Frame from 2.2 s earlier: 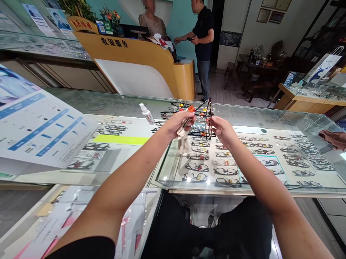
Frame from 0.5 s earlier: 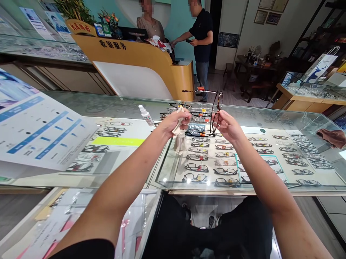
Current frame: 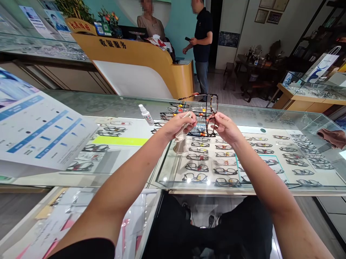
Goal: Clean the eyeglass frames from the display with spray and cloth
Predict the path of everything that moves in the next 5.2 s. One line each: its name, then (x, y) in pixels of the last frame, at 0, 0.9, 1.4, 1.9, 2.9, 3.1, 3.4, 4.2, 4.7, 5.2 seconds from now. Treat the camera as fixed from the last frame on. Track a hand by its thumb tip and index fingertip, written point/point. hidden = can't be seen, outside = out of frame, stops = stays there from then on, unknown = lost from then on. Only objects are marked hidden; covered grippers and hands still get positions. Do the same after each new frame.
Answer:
dark-framed eyeglasses with tag: (211, 114) (209, 117) (208, 117) (207, 117) (228, 105) (226, 105) (227, 104) (229, 106) (221, 112) (205, 125)
beige cleaning cloth: (181, 137) (182, 139) (184, 140) (183, 141) (172, 130) (163, 121) stops
small white spray bottle: (146, 115) (146, 115) (146, 115) (146, 115) (146, 115) (146, 115) (146, 115) (174, 106) (187, 116) (191, 125)
left hand: (197, 122)/(192, 120) (201, 125)/(198, 124) (204, 124)/(196, 124) (203, 124)/(195, 122) (165, 104)/(159, 101) (160, 102)/(154, 96) (146, 107)/(133, 99) (186, 105)/(179, 106) (177, 91)/(187, 117) (197, 115)/(190, 128)
right hand: (213, 114)/(216, 118) (212, 116)/(213, 122) (210, 117)/(212, 122) (209, 118)/(212, 123) (227, 104)/(227, 107) (226, 105)/(226, 108) (227, 104)/(228, 107) (229, 102)/(230, 109) (219, 108)/(224, 115) (203, 125)/(208, 127)

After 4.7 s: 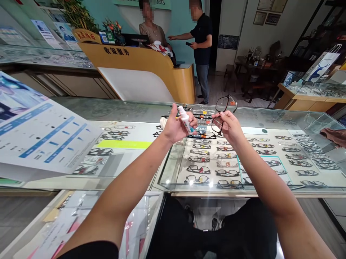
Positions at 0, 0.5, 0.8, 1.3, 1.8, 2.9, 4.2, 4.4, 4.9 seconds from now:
dark-framed eyeglasses with tag: (221, 114) (206, 127) (208, 123) (213, 120) (214, 119) (213, 119) stops
beige cleaning cloth: (163, 123) (163, 123) (163, 123) (163, 123) (163, 123) (163, 123) (181, 126) (192, 132) (196, 135)
small white spray bottle: (185, 120) (190, 128) (184, 121) (184, 120) (142, 111) (144, 118) stops
left hand: (178, 95)/(187, 120) (197, 118)/(191, 130) (182, 103)/(188, 125) (187, 110)/(188, 123) (153, 114)/(146, 109) (161, 107)/(161, 108) (185, 113)/(183, 109) (199, 119)/(192, 116) (204, 124)/(198, 119)
right hand: (219, 111)/(224, 117) (203, 127)/(208, 129) (207, 123)/(212, 126) (212, 116)/(216, 122) (212, 115)/(217, 121) (212, 115)/(217, 121) (212, 115)/(216, 121) (211, 117)/(215, 122) (210, 119)/(213, 124)

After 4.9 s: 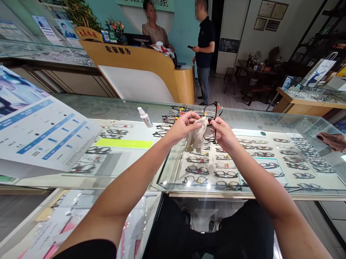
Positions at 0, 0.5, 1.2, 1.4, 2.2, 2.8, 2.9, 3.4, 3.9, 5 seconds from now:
beige cleaning cloth: (197, 135) (196, 137) (203, 141) (204, 141) (206, 142) (204, 140) (205, 140) (211, 137) (208, 138) (208, 137)
left hand: (205, 125)/(198, 119) (206, 126)/(201, 125) (209, 136)/(210, 133) (211, 137)/(209, 137) (216, 139)/(210, 133) (210, 126)/(203, 130) (208, 125)/(203, 130) (206, 122)/(207, 128) stops
right hand: (210, 120)/(213, 125) (211, 121)/(213, 125) (211, 120)/(213, 125) (212, 120)/(213, 124) (211, 120)/(213, 125) (196, 133)/(206, 127) (198, 131)/(205, 126) (208, 120)/(208, 122) (208, 120)/(208, 124) (206, 123)/(208, 125)

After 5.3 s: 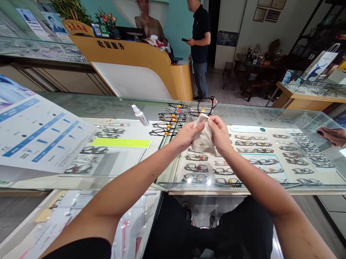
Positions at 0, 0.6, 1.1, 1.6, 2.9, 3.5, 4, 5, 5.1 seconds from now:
dark-framed eyeglasses with tag: (205, 115) (209, 117) (208, 116) (209, 116) (209, 115) (207, 118) (205, 121) (204, 124) (201, 127)
beige cleaning cloth: (204, 135) (203, 138) (200, 136) (201, 137) (201, 130) (192, 124) (189, 121) (192, 127) (191, 124)
left hand: (206, 122)/(205, 127) (210, 131)/(209, 124) (204, 122)/(209, 122) (209, 131)/(208, 123) (196, 112)/(203, 124) (182, 101)/(191, 112) (176, 97)/(187, 108) (199, 121)/(199, 117) (201, 124)/(198, 118)
right hand: (206, 118)/(207, 122) (207, 116)/(210, 124) (207, 115)/(208, 122) (208, 116)/(210, 124) (209, 116)/(209, 121) (207, 116)/(209, 124) (204, 120)/(208, 126) (201, 123)/(204, 130) (199, 126)/(203, 132)

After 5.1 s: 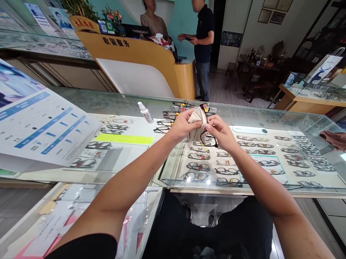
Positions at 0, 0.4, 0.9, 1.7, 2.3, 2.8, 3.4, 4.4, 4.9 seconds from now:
dark-framed eyeglasses with tag: (207, 126) (208, 125) (204, 127) (222, 113) (206, 122) (212, 118) (209, 122) (218, 119) (216, 127)
beige cleaning cloth: (196, 122) (196, 126) (193, 126) (200, 123) (201, 144) (203, 138) (196, 124) (193, 128) (196, 125)
left hand: (207, 122)/(203, 117) (204, 118)/(203, 117) (196, 104)/(198, 118) (194, 105)/(208, 107) (204, 119)/(214, 116) (203, 118)/(214, 116) (191, 104)/(204, 105) (205, 113)/(201, 119) (212, 130)/(204, 106)
right hand: (204, 125)/(208, 131) (206, 123)/(207, 131) (202, 126)/(204, 133) (218, 113)/(221, 119) (203, 128)/(203, 129) (210, 121)/(209, 122) (215, 123)/(210, 125) (219, 118)/(222, 120) (219, 125)/(221, 126)

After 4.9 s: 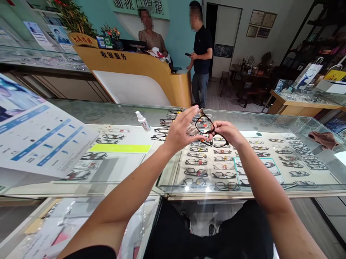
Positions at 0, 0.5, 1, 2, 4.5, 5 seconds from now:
dark-framed eyeglasses with tag: (211, 132) (218, 121) (215, 67) (210, 72) (218, 83) (221, 85)
beige cleaning cloth: (191, 130) (190, 121) (177, 87) (178, 89) (183, 92) (186, 94)
left hand: (207, 135)/(199, 113) (210, 123)/(200, 96) (206, 82)/(180, 43) (206, 84)/(179, 64) (211, 94)/(191, 69) (213, 93)/(193, 69)
right hand: (213, 130)/(215, 131) (219, 116)/(223, 121) (231, 91)/(249, 49) (223, 87)/(239, 67) unknown

